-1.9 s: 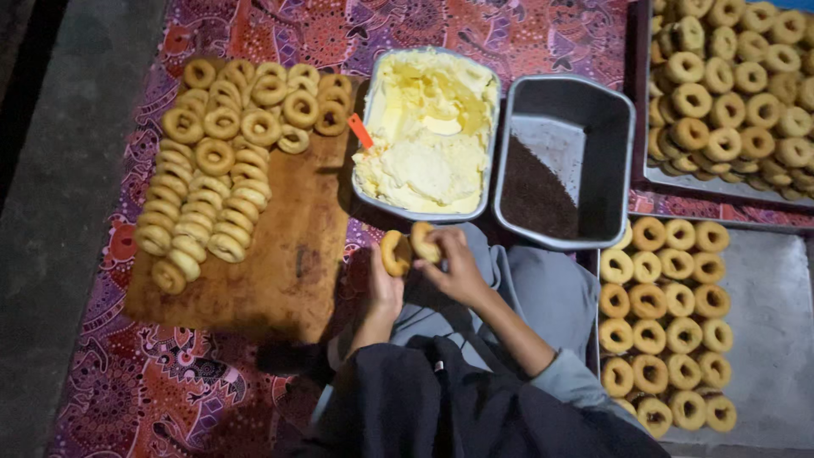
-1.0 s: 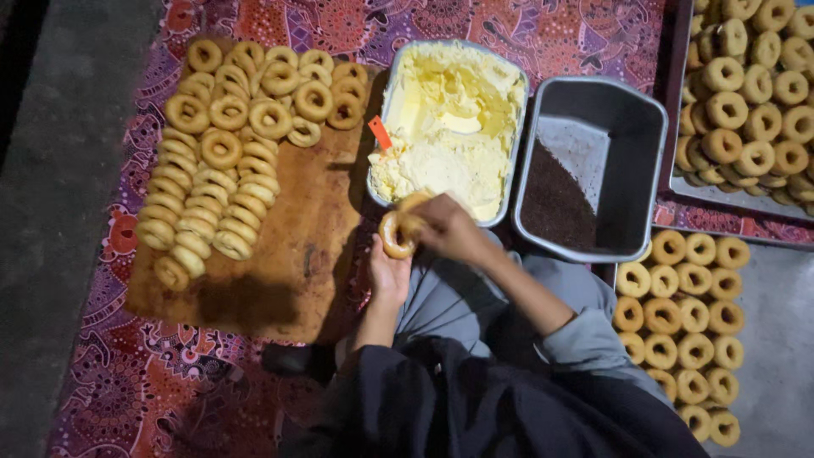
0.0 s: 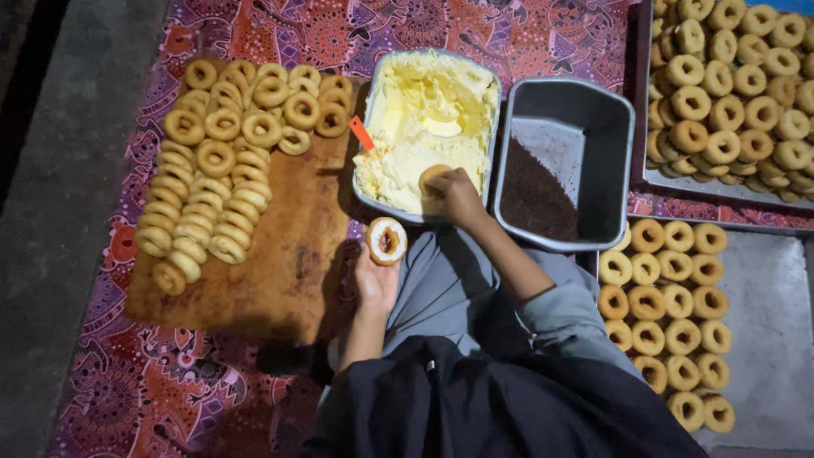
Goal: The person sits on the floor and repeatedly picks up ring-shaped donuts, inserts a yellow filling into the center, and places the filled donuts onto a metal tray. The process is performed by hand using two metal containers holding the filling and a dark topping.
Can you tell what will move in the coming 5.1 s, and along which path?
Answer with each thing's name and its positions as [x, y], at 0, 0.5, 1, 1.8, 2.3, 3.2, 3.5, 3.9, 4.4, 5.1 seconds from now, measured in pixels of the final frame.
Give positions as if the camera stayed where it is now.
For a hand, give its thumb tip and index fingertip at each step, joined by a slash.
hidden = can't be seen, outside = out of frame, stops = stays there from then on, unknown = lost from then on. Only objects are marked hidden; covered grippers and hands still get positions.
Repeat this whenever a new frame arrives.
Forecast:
golden ring donut: [387, 240] [471, 238] [539, 209] [621, 247] hidden hidden hidden hidden hidden hidden
golden ring donut: [435, 181] [546, 191] [573, 216] [622, 238] [762, 280] [722, 251] stops
golden ring donut: [262, 129] [262, 129] [262, 129] [262, 129] [262, 129] [258, 115] [253, 133] [391, 272] [357, 238] [361, 237]
golden ring donut: hidden hidden hidden hidden hidden hidden [274, 134] [407, 260] [390, 167] [359, 206]
left hand: [361, 247]/[377, 231] [454, 236]/[467, 230] [544, 211]/[536, 209] [582, 222]/[579, 215] [448, 242]/[447, 233] [264, 116]/[233, 118] [259, 134]/[222, 127] [389, 269]/[388, 251] [328, 235]/[351, 227] [339, 234]/[353, 220]
right hand: [425, 201]/[423, 185] [539, 189]/[546, 187] [605, 214]/[591, 199] [651, 245]/[653, 234] [783, 269]/[811, 286] [676, 279]/[702, 268] [644, 249]/[656, 246] [409, 235]/[404, 232] [388, 187]/[385, 172] [372, 224]/[367, 210]

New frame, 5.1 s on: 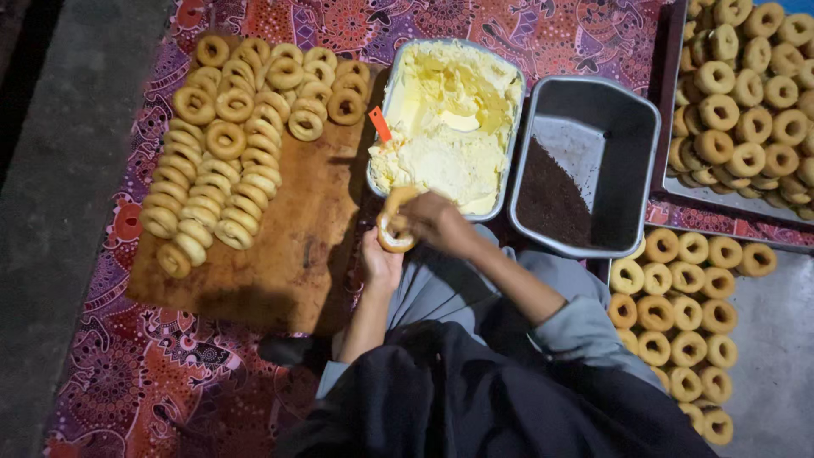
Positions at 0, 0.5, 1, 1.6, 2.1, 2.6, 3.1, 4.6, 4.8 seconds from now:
golden ring donut: [396, 233] [396, 238] [468, 217] [580, 199] [613, 209] hidden hidden hidden hidden
golden ring donut: [402, 206] [431, 209] [486, 221] [600, 217] [583, 204] [780, 290] [790, 262] [773, 261] [773, 261]
pale golden ring donut: hidden hidden hidden hidden hidden hidden hidden [393, 255] [407, 198]
left hand: [374, 229]/[388, 216] [366, 229]/[389, 218] [426, 217]/[446, 206] [562, 206]/[559, 207] [564, 200]/[579, 198] [544, 219]/[542, 205] [374, 249]/[377, 242] [374, 243]/[380, 239] [362, 243]/[377, 239]
right hand: [414, 225]/[410, 211] [428, 241]/[420, 225] [498, 238]/[496, 221] [638, 213]/[626, 200] [628, 209]/[648, 191] [793, 299]/[790, 298] [800, 250]/[793, 255] [402, 272]/[405, 243] [414, 214]/[410, 196]

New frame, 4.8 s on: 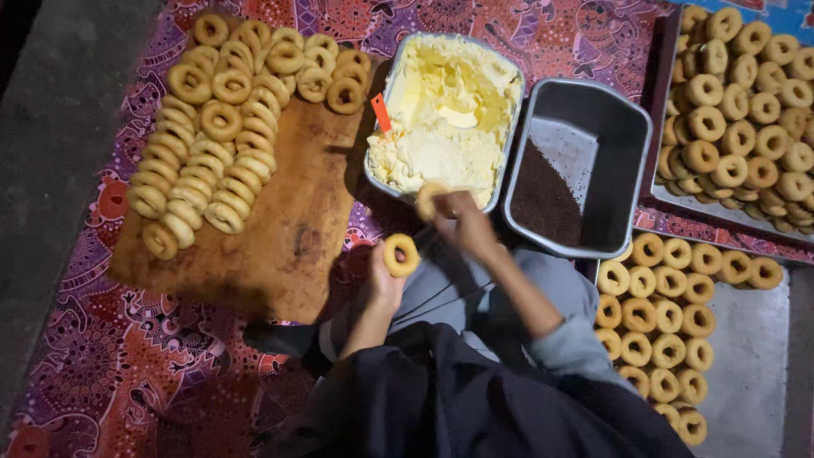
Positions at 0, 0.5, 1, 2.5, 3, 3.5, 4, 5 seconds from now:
golden ring donut: [401, 254] [406, 226] [406, 231] [594, 218] hidden hidden hidden hidden
pale golden ring donut: [431, 201] [453, 172] [434, 192] [614, 209] [767, 309] [809, 291] outside outside
small bunch of ring donuts: [332, 73] [332, 73] [332, 73] [332, 73] [332, 73] hidden hidden [347, 51]
left hand: [379, 241]/[394, 238] [381, 223]/[399, 214] [384, 227]/[400, 217] [574, 205]/[589, 202] [611, 308]/[614, 294] [619, 301]/[619, 289] [617, 297]/[616, 291] [369, 71]/[353, 37]
right hand: [437, 217]/[434, 199] [436, 198]/[439, 190] [439, 209]/[438, 195] [635, 220]/[656, 206] [771, 319]/[763, 317] [811, 292]/[802, 292] [704, 278]/[728, 282] [545, 283]/[558, 278]

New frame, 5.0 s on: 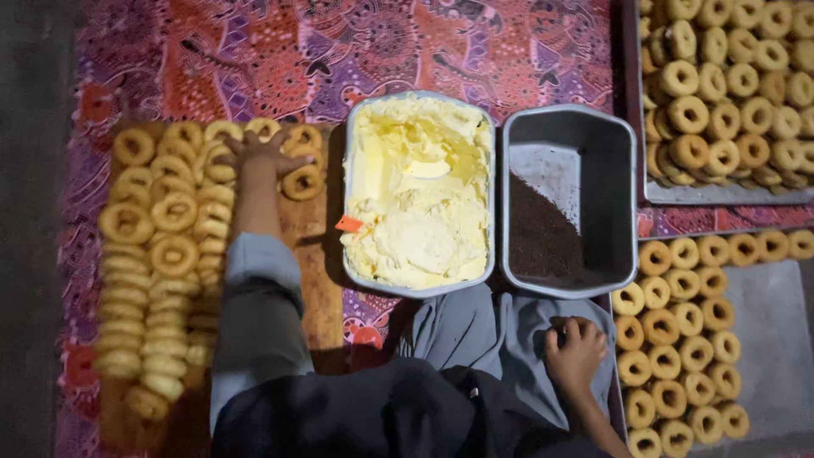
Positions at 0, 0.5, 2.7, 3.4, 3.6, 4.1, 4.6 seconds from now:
golden ring donut: hidden hidden [422, 344] [472, 377] [472, 366] [373, 350] [371, 297]
golden ring donut: hidden hidden [440, 321] [534, 358] [522, 365] [430, 325] [407, 238]
small bunch of ring donuts: [282, 153] [285, 151] [257, 306] stops
left hand: [311, 160]/[285, 126] [313, 170]/[298, 131] [420, 343]/[417, 319] [434, 362]/[486, 364] [436, 357]/[474, 347] [348, 352]/[366, 334] [343, 300]/[359, 283]
right hand: [550, 330]/[561, 321] [554, 327]/[558, 317] [493, 340]/[492, 322] [558, 342]/[546, 333] [534, 367]/[525, 344] [435, 343]/[424, 330] [410, 260]/[400, 247]

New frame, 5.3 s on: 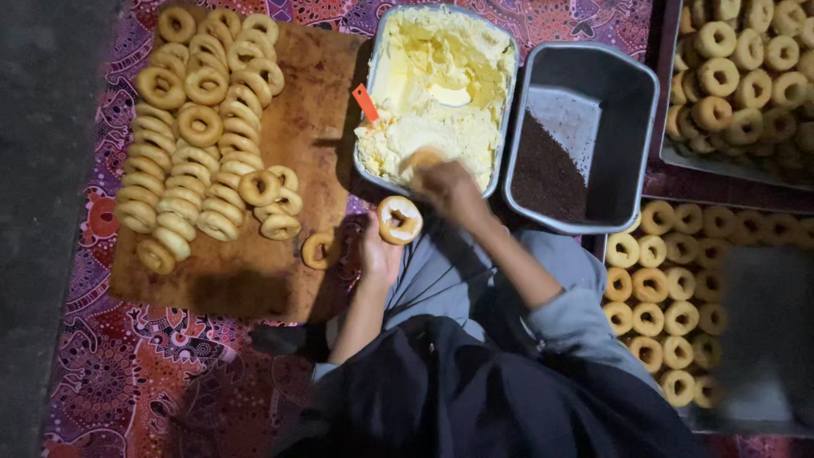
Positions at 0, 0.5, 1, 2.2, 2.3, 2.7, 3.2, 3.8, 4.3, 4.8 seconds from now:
golden ring donut: [398, 220] [396, 223] [485, 201] hidden hidden hidden hidden hidden hidden hidden
golden ring donut: [424, 167] [419, 210] [553, 165] [658, 221] [712, 245] [721, 267] [726, 262] stops
golden brown ring donut: [320, 251] [320, 251] [320, 251] [320, 251] [320, 251] [320, 251] [292, 251] [416, 280] [450, 302] [379, 262]
pale golden ring donut: hidden hidden hidden hidden hidden hidden [253, 230] [427, 269] [486, 301] [398, 268]
left hand: [368, 213]/[390, 200] [379, 223]/[393, 207] [466, 195]/[475, 186] [584, 190]/[581, 180] [563, 187]/[559, 174] [355, 248]/[353, 242] [287, 240]/[264, 243] [413, 273]/[394, 251] [434, 277]/[463, 271] [365, 258]/[384, 244]
right hand: [423, 199]/[417, 184] [427, 234]/[416, 214] [550, 170]/[554, 165] [667, 243]/[678, 224] [725, 260]/[728, 255] [743, 259]/[733, 259] [720, 268]/[747, 272] [475, 281]/[482, 249] [488, 296]/[485, 268] [405, 275]/[410, 260]

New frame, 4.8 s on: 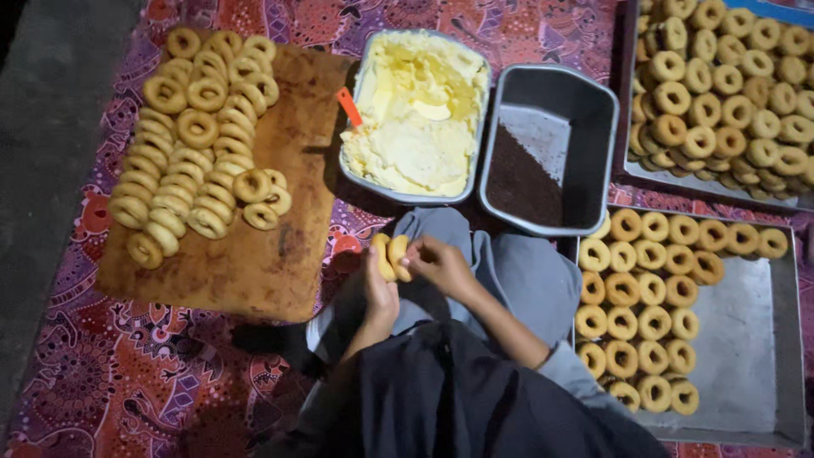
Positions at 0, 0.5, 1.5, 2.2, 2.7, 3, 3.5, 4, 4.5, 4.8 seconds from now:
golden brown ring donut: [383, 257] [376, 225] [366, 230] [385, 227] [499, 210] [530, 194] [543, 191] hidden hidden hidden
pale golden ring donut: [401, 257] [381, 201] [400, 206] [425, 202] [551, 198] [586, 186] [570, 175] [698, 248] [731, 316] [724, 302]
left hand: [370, 251]/[388, 240] [352, 221]/[374, 210] [344, 225]/[362, 211] [360, 227]/[379, 213] [496, 204]/[498, 207] [529, 198]/[528, 190] [524, 179]/[540, 177] [555, 195]/[554, 185] [369, 244]/[366, 239] [368, 252]/[364, 249]
right hand: [407, 263]/[412, 250] [397, 209]/[392, 191] [407, 238]/[388, 220] [435, 229]/[420, 212] [543, 199]/[549, 192] [595, 195]/[589, 182] [589, 193]/[597, 173] [705, 263]/[701, 261] [735, 311]/[732, 313] [648, 272]/[660, 271]

